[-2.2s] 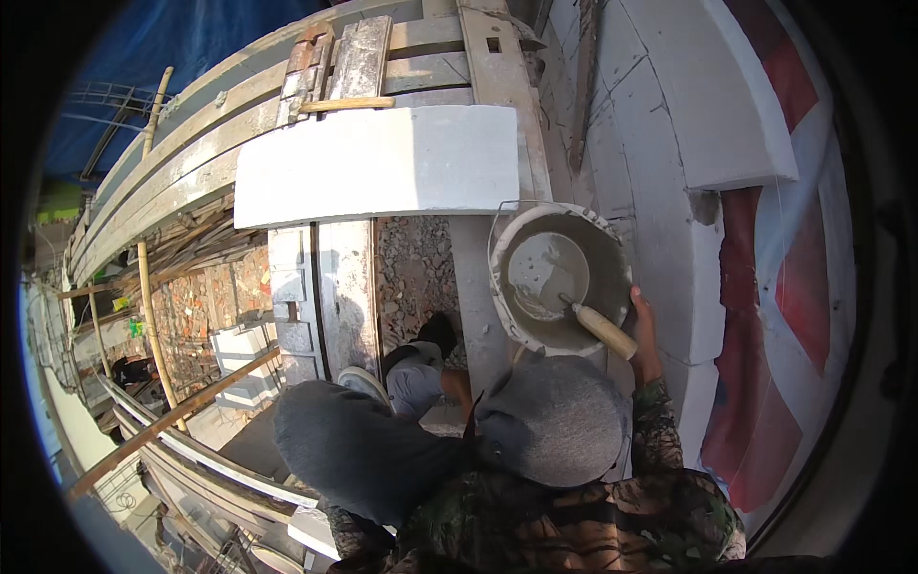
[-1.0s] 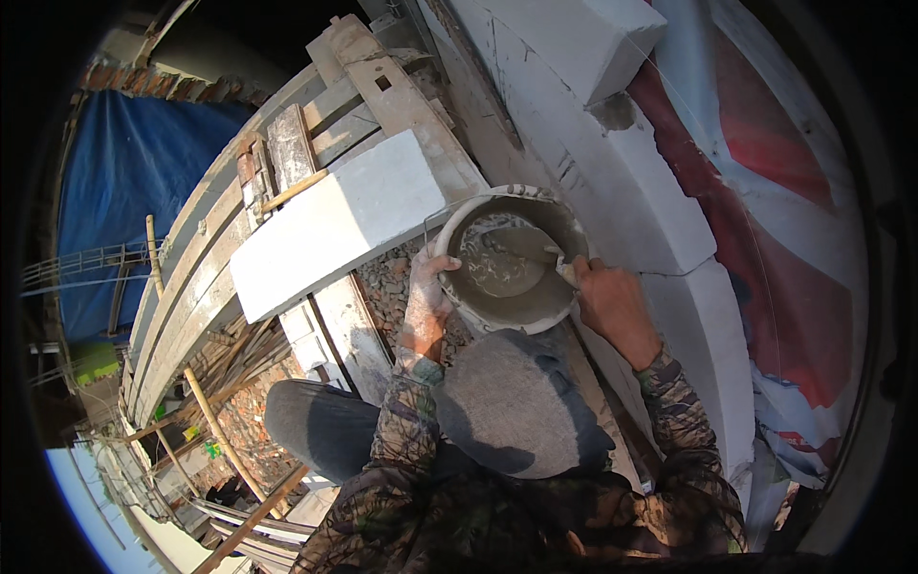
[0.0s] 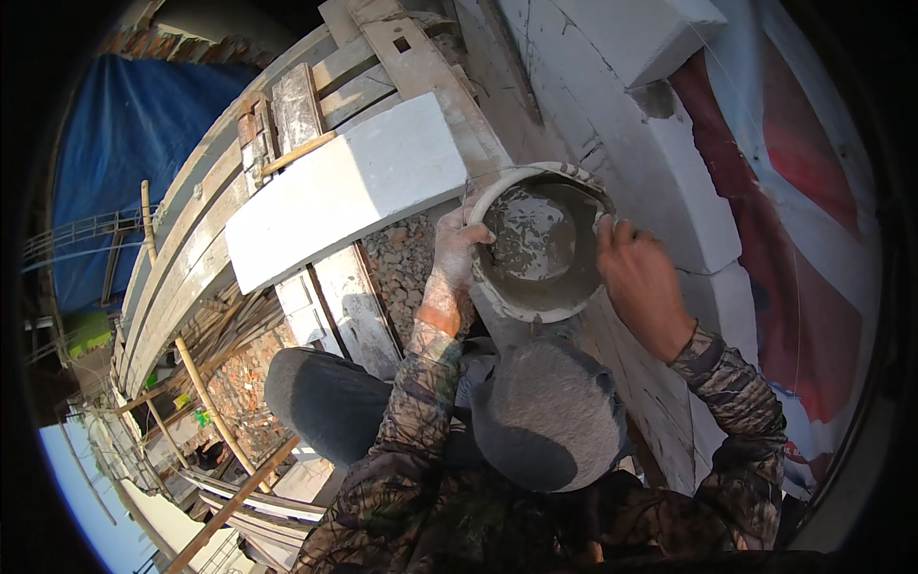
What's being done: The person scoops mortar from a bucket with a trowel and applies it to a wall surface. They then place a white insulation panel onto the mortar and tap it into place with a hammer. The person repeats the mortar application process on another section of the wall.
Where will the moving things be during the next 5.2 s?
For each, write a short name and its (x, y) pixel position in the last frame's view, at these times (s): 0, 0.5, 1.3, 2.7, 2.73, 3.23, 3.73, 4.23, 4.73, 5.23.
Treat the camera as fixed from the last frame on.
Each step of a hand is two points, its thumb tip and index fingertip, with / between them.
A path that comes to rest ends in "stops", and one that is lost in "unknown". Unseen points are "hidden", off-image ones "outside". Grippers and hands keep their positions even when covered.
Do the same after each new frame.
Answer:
mortar bucket: (541, 241) (540, 245) (529, 235) (533, 205) (536, 204) (538, 234) stops
wooden-handled trowel: (594, 210) (566, 282) (551, 249) hidden hidden (552, 269) (545, 270) (601, 201) (545, 279) (546, 255)
left hand: (485, 235)/(494, 221) (483, 239)/(496, 206) (469, 234)/(472, 198) (487, 201)/(488, 191) (489, 201)/(490, 191) (486, 228)/(491, 201) (473, 232)/(480, 199) (475, 232)/(480, 196) (479, 233)/(487, 196) (469, 232)/(475, 200)
right hand: (624, 267)/(614, 243) (588, 297)/(592, 285) (594, 296)/(579, 259) (517, 237)/(522, 230) (522, 237)/(526, 231) (580, 288)/(585, 268) (587, 285)/(592, 266) (623, 252)/(624, 233) (563, 289)/(581, 300) (589, 288)/(581, 264)

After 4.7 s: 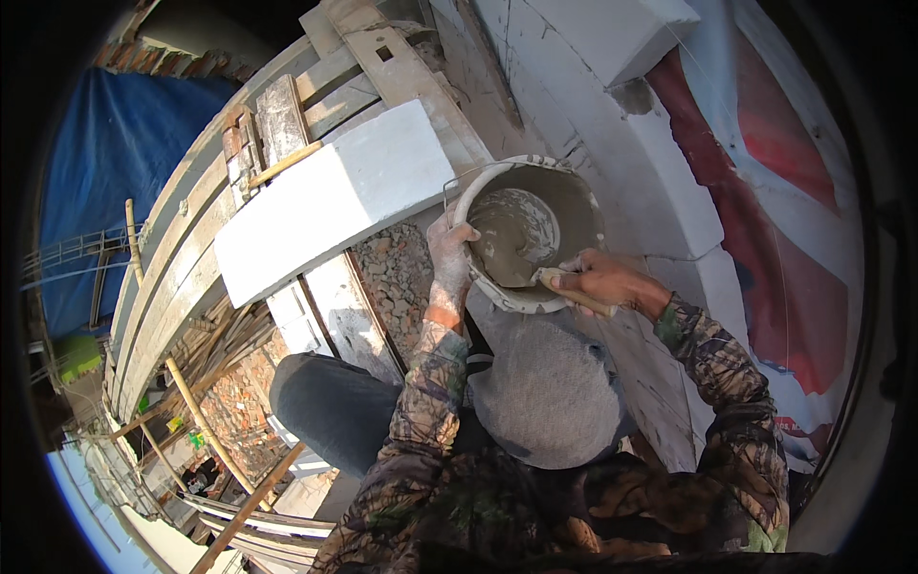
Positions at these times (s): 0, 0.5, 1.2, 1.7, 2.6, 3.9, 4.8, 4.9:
wooden-handled trowel: (536, 274) (537, 251) (533, 219) (550, 270) (703, 178) (737, 293) (572, 272) (600, 269)
left hand: (471, 232)/(476, 198) (460, 233)/(464, 201) (464, 232)/(471, 199) (469, 230)/(473, 198) (462, 219)/(469, 211) (458, 216)/(466, 202) (483, 219)/(488, 194) (478, 218)/(484, 197)
right hand: (555, 282)/(573, 292) (580, 280)/(571, 257) (575, 252)/(566, 229) (580, 290)/(585, 278) (697, 244)/(713, 210) (720, 331)/(739, 307) (610, 304)/(606, 302) (632, 307)/(623, 300)

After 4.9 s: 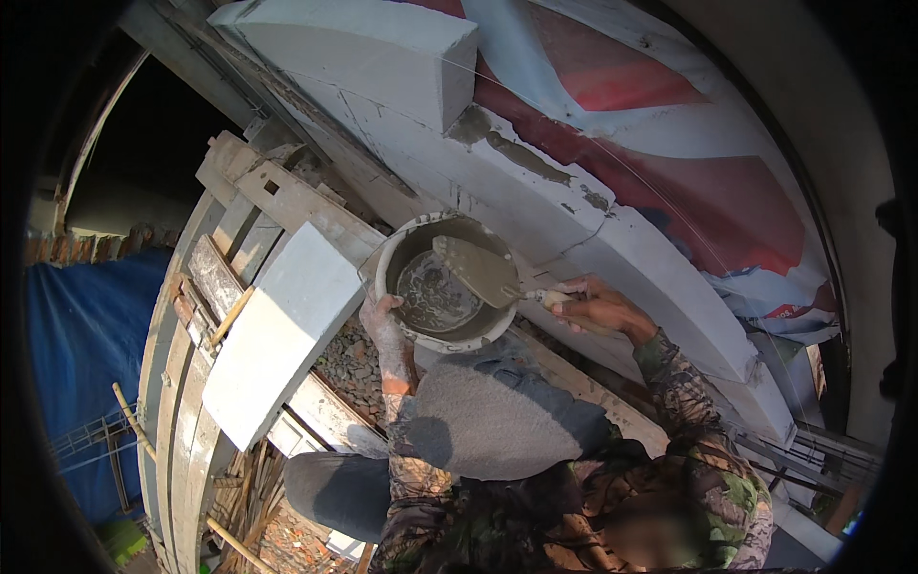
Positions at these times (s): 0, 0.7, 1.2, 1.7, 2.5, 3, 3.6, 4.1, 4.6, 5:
wooden-handled trowel: (512, 290) (602, 263) (544, 199) (656, 296) (516, 268) (526, 158) (542, 261) (489, 300) (607, 262) (664, 267)
right hand: (554, 307)/(549, 304) (614, 286)/(610, 289) (548, 221)/(559, 223) (662, 338)/(668, 328) (555, 291)/(551, 289) (535, 189)/(542, 176) (571, 292)/(573, 272) (517, 303)/(520, 294) (636, 307)/(633, 291) (672, 316)/(681, 300)

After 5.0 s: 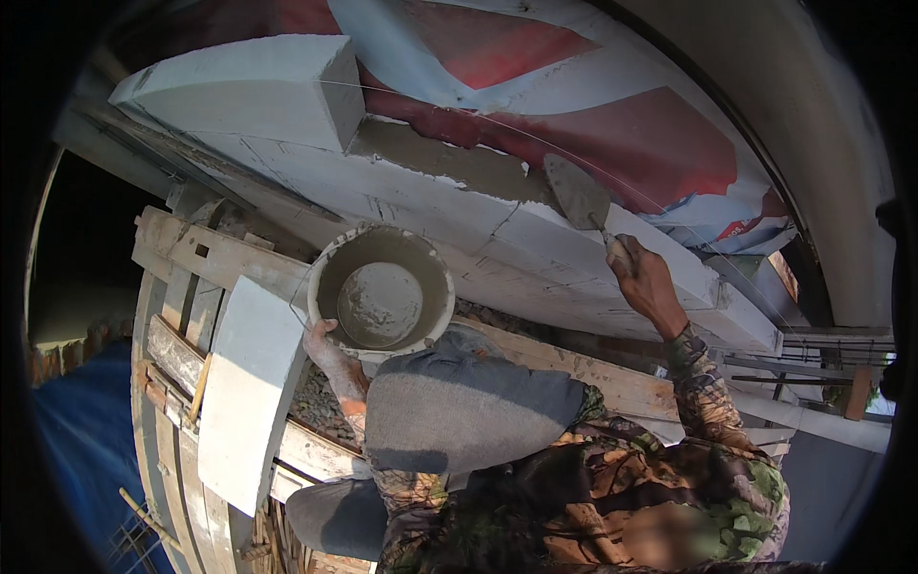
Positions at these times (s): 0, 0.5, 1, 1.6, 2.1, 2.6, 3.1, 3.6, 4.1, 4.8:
wooden-handled trowel: (594, 218) (595, 268) (670, 298) (429, 262) (455, 297) (674, 262) (602, 267) (660, 290) (587, 242) (577, 238)
left hand: (329, 324)/(328, 311) (325, 322)/(325, 309) (322, 321)/(320, 308) (344, 316)/(338, 295) (349, 309)/(343, 289) (333, 318)/(330, 297) (329, 317)/(326, 301) (327, 319)/(326, 303) stops
right hand: (615, 264)/(620, 245) (610, 287)/(604, 293) (669, 304)/(660, 313) (466, 297)/(461, 271) (499, 304)/(496, 300) (674, 288)/(680, 273) (615, 281)/(608, 295) (652, 306)/(654, 309) (596, 264)/(603, 274) (602, 270)/(612, 262)

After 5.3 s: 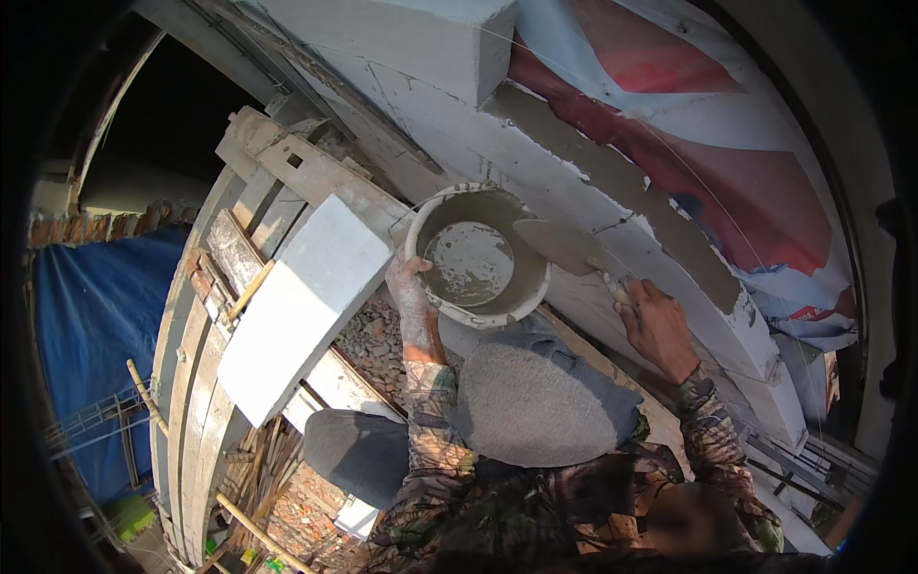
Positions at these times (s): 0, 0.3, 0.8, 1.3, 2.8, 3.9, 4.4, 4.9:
wooden-handled trowel: (591, 264) (509, 273) (671, 280) (732, 338) (531, 289) (657, 247) (508, 272) (550, 170)
right hand: (626, 310)/(631, 287) (534, 291)/(541, 280) (697, 323)/(691, 317) (736, 355)/(728, 361) (569, 296)/(568, 291) (661, 286)/(666, 278) (539, 293)/(537, 277) (572, 216)/(572, 202)

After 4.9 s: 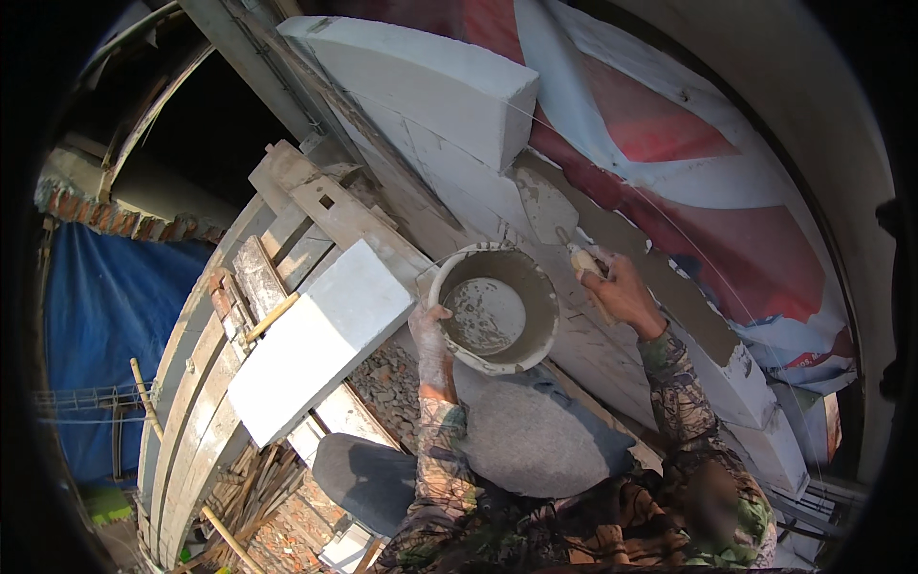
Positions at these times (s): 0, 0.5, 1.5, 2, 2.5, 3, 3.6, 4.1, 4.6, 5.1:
mortar bucket: (493, 307) (490, 306) (492, 309) (500, 309) (485, 310) (473, 318) (473, 321) (470, 316) (487, 311) (498, 312)
wooden-handled trowel: (561, 234) (550, 236) (522, 317) (513, 340) (537, 323) (490, 199) (476, 184) (492, 171) (514, 330) (530, 332)
left hand: (443, 311)/(443, 295) (439, 313)/(439, 293) (443, 312)/(443, 291) (458, 309)/(455, 288) (423, 304)/(429, 294) (415, 312)/(418, 305) (415, 313)/(418, 304) (413, 315)/(417, 306) (430, 313)/(432, 300) (447, 309)/(445, 289)
right hand: (578, 276)/(580, 263) (567, 256)/(552, 256) (560, 331)/(555, 304) (528, 341)/(534, 339) (558, 331)/(545, 338) (492, 237)/(503, 219) (476, 226)/(494, 200) (477, 211)/(498, 187) (551, 332)/(546, 313) (551, 327)/(548, 331)

